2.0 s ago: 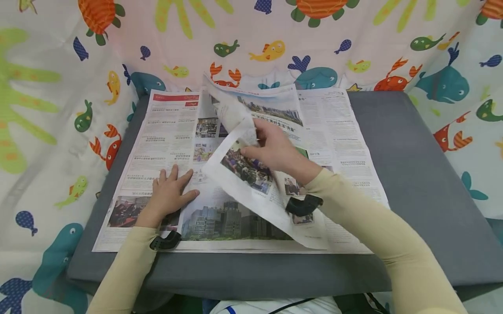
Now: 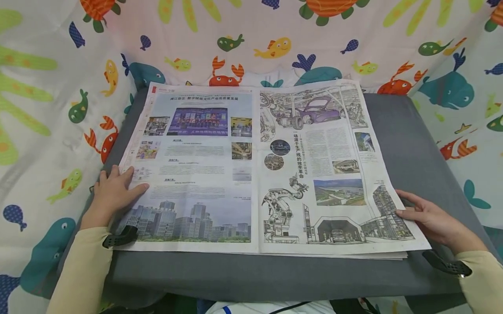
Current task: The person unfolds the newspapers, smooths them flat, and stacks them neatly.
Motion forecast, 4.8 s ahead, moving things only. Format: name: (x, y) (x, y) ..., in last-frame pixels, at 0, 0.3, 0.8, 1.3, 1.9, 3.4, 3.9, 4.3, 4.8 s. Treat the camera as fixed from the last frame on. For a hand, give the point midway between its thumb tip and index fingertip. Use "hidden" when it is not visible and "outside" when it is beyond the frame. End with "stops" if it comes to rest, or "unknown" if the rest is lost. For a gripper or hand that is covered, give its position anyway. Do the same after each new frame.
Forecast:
left hand: (144, 175) (144, 175) (144, 173) (144, 173) (145, 173) (168, 160) (238, 150) (245, 153) (211, 148)
right hand: (392, 198) (387, 199) (383, 201) (383, 201) (383, 202) (381, 176) (309, 157) (300, 161) (329, 156)

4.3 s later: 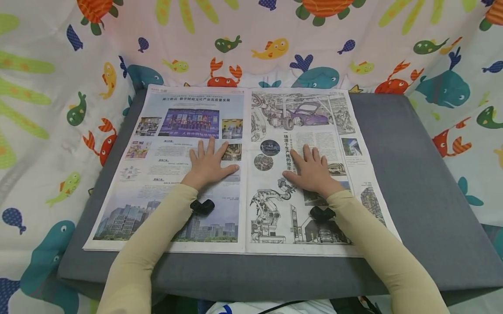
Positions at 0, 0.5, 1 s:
left hand: (235, 153) (201, 148) unknown
right hand: (290, 160) (319, 155) unknown

